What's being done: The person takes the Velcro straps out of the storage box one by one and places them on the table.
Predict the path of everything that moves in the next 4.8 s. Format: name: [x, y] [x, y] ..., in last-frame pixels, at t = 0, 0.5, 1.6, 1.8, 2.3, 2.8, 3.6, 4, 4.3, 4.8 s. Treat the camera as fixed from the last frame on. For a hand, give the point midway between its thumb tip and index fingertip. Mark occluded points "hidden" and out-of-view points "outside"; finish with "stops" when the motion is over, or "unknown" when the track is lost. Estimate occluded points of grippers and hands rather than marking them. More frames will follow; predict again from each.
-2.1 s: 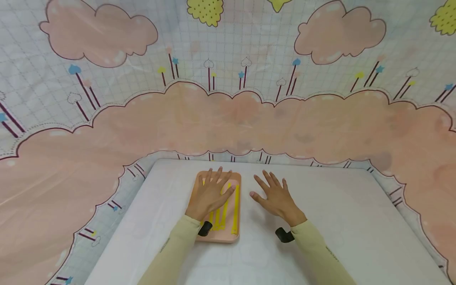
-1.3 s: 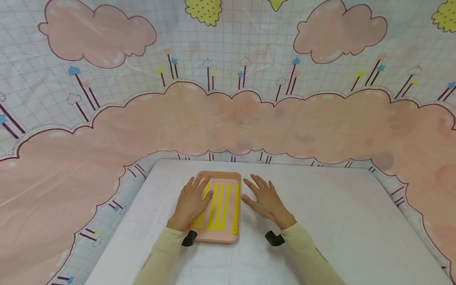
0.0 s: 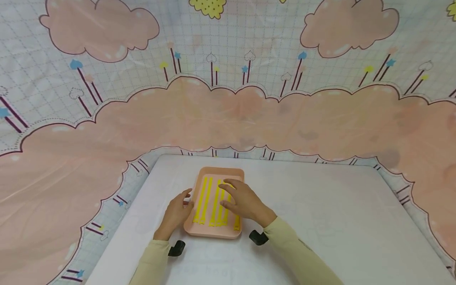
right hand: [215, 194] [208, 195] [195, 195] [196, 197] [195, 199] [194, 202] stops

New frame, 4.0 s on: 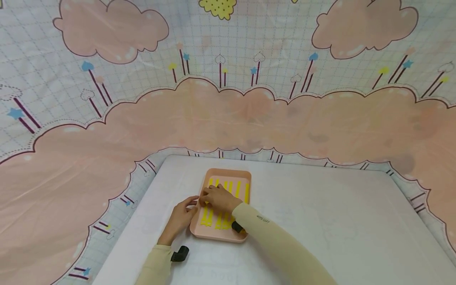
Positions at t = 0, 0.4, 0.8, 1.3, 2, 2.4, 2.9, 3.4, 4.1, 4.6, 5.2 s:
yellow Velcro strap: [207, 203] [207, 203] [207, 204] [206, 203] [204, 203] [203, 203] [204, 195] [212, 190] [229, 189] [234, 190] [249, 193]
right hand: [201, 205] [200, 205] [199, 204] [199, 205] [197, 202] [198, 200] [203, 194] [210, 188] [221, 181] [229, 179] [245, 182]

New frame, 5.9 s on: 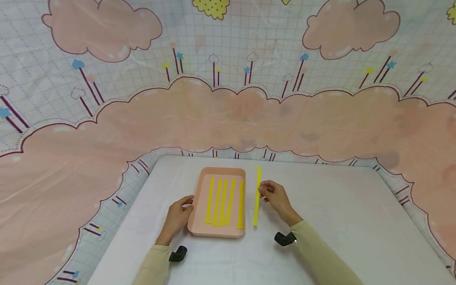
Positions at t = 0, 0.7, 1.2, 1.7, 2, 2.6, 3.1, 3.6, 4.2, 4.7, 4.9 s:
right hand: [254, 188] [256, 192] [256, 195] [257, 192] [256, 188] [243, 184] [234, 182] [223, 183] [214, 184] [208, 188] [206, 188]

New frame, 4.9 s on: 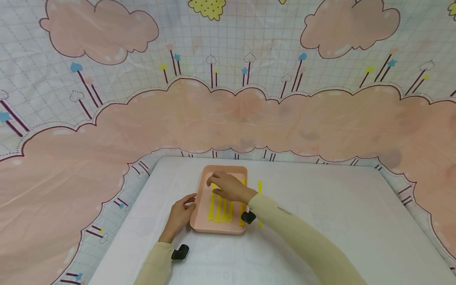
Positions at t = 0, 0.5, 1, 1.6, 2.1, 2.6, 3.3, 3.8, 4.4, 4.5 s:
yellow Velcro strap: [212, 199] [212, 199] [212, 199] [209, 199] [209, 199] [208, 199] [206, 197] [205, 196] [205, 190] [205, 189]
right hand: [205, 189] [205, 194] [206, 196] [204, 196] [203, 197] [202, 198] [199, 195] [199, 193] [202, 189] [203, 188]

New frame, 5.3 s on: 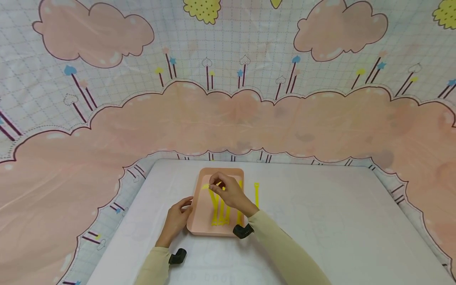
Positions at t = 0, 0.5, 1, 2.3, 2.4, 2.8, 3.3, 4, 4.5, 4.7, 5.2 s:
yellow Velcro strap: [212, 194] [215, 192] [223, 191] [231, 195] [233, 195] [241, 198] [250, 197] [256, 200] stops
right hand: [205, 186] [211, 184] [220, 182] [247, 186] [249, 187] [257, 188] [263, 189] [265, 193] [264, 195] stops

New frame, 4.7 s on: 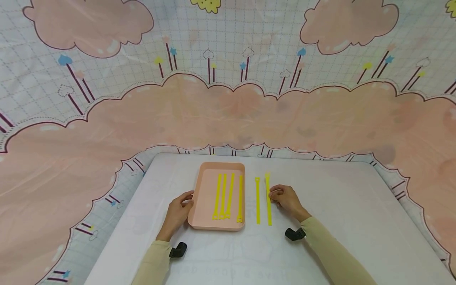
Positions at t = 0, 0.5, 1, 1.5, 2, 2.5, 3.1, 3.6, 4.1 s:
yellow Velcro strap: [269, 199] [269, 201] [275, 211] stops
right hand: [265, 193] [265, 194] [267, 192] [263, 189] [252, 190] [243, 189] [229, 188] [219, 188] [212, 190]

